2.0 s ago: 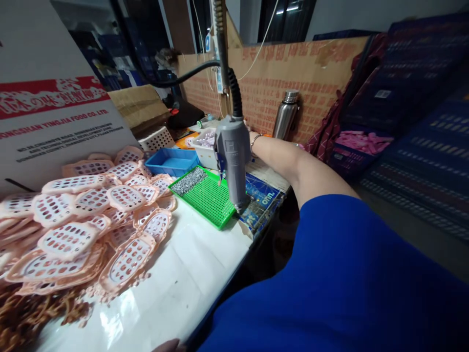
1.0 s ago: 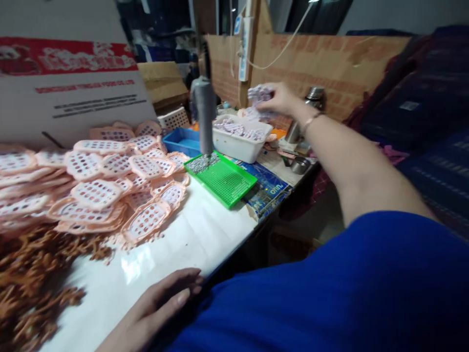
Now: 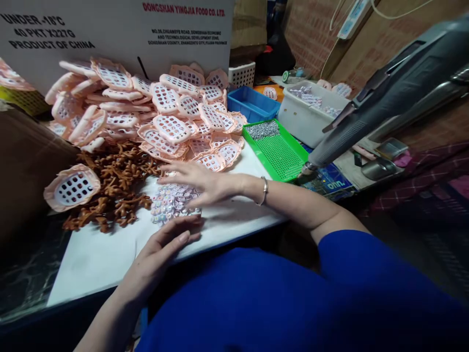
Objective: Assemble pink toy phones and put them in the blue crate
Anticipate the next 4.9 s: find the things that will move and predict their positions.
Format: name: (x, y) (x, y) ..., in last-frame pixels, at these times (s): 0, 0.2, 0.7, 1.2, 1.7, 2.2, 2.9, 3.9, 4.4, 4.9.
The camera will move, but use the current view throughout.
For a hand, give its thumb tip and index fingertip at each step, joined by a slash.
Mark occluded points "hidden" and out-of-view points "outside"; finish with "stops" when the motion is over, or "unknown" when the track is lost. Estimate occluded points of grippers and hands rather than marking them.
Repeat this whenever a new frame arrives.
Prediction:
pink toy phone shell: (209, 162) (199, 169) (161, 263) (144, 268) (151, 247) (165, 244) (178, 232) (171, 227) stops
lilac keypad: hidden hidden hidden hidden (192, 154) (238, 192) hidden (173, 223) (167, 224) (171, 227)
left hand: (188, 228)/(196, 220) (189, 224)/(196, 219) (114, 218)/(174, 204) (126, 244)/(153, 224) (127, 222)/(152, 210) (135, 222)/(155, 204) (129, 213)/(177, 196) (137, 217)/(180, 203) (133, 217)/(179, 204) (130, 215)/(167, 200)
right hand: (181, 199)/(158, 179) (196, 153)/(191, 154) (147, 232)/(137, 229) (171, 179)/(175, 183) (193, 160)/(195, 161) (232, 181)/(225, 181) (235, 190)/(237, 193) (177, 231)/(170, 226) (177, 263)/(168, 235) (206, 182)/(203, 181)

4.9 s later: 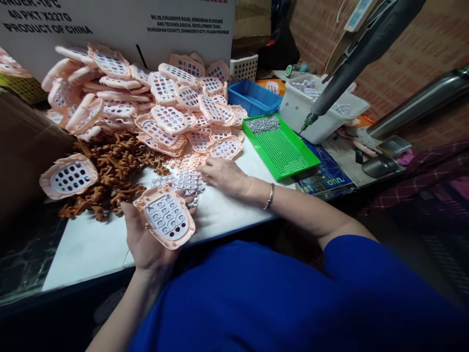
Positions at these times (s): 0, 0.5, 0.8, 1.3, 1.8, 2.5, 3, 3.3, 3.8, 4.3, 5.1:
pink toy phone shell: (166, 217) (163, 216) (174, 211) (181, 203) (187, 201) (251, 175) (247, 162) stops
lilac keypad: (165, 214) (162, 214) (173, 209) (181, 202) (187, 200) (251, 174) (247, 162) stops
pink toy phone shell: (226, 149) (226, 149) (226, 149) (226, 149) (226, 149) (226, 149) (227, 149) (184, 136) (182, 266) (183, 261) (200, 269)
lilac keypad: hidden hidden hidden hidden hidden hidden hidden hidden hidden (207, 171) (224, 189)
left hand: (123, 200)/(162, 189) (120, 189)/(157, 184) (131, 182)/(170, 182) (130, 189)/(179, 178) (145, 177)/(181, 175) (218, 150)/(206, 148) (213, 150)/(206, 150) (168, 113)/(162, 116) (170, 251)/(178, 239) (177, 233)/(175, 228) (159, 223)/(196, 214)
right hand: (204, 175)/(202, 174) (219, 184)/(217, 184) (215, 188)/(217, 188) (191, 220)/(193, 220) (202, 223)/(197, 222) (256, 191)/(251, 191) (241, 176)/(241, 178) (230, 174)/(226, 173) (182, 179)/(193, 184) (207, 159)/(204, 169) (225, 183)/(212, 179)

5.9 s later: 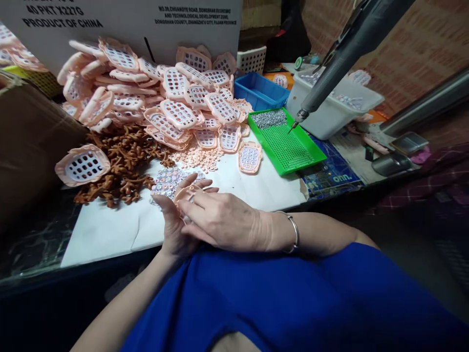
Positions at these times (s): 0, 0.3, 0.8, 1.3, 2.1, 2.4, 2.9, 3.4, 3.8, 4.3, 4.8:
pink toy phone shell: (188, 200) (188, 215) (190, 217) (193, 216) (184, 202) (184, 202) (186, 201) (191, 200) (199, 198) (237, 170) (252, 147)
lilac keypad: (204, 204) (190, 217) (189, 216) (193, 214) (183, 201) (183, 201) (186, 200) (191, 199) (201, 198) (238, 168) (253, 146)
left hand: (157, 189)/(195, 177) (151, 190)/(191, 183) (151, 192)/(195, 184) (159, 189)/(190, 186) (149, 185)/(183, 177) (147, 183)/(183, 176) (147, 183)/(183, 176) (155, 181)/(189, 176) (196, 182)/(199, 170) (209, 176)/(213, 171) (217, 185)/(214, 180)

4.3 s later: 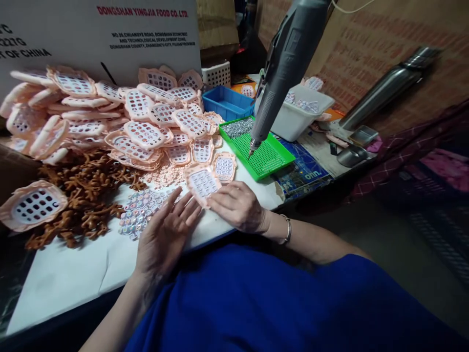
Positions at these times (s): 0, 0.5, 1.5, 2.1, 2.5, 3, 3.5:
pink toy phone shell: (204, 185) (223, 158) (214, 163) stops
lilac keypad: (204, 184) (223, 157) (214, 163) stops
pink toy phone shell: (189, 123) (189, 123) (164, 207) (132, 203) (146, 201) (130, 220) (120, 226)
pink toy phone shell: (202, 151) (202, 151) (202, 151) (199, 147) (187, 129) (139, 230) (129, 232)
left hand: (173, 197)/(182, 190) (182, 206)/(184, 198) (161, 224)/(146, 174) (125, 194)/(137, 185) (143, 189)/(146, 184) (129, 227)/(147, 210) (111, 226)/(131, 204)
right hand: (210, 205)/(207, 202) (211, 170)/(217, 171) (159, 214)/(144, 196) (189, 135)/(192, 142) (193, 114)/(200, 128) (144, 256)/(157, 248) (173, 187)/(172, 188)

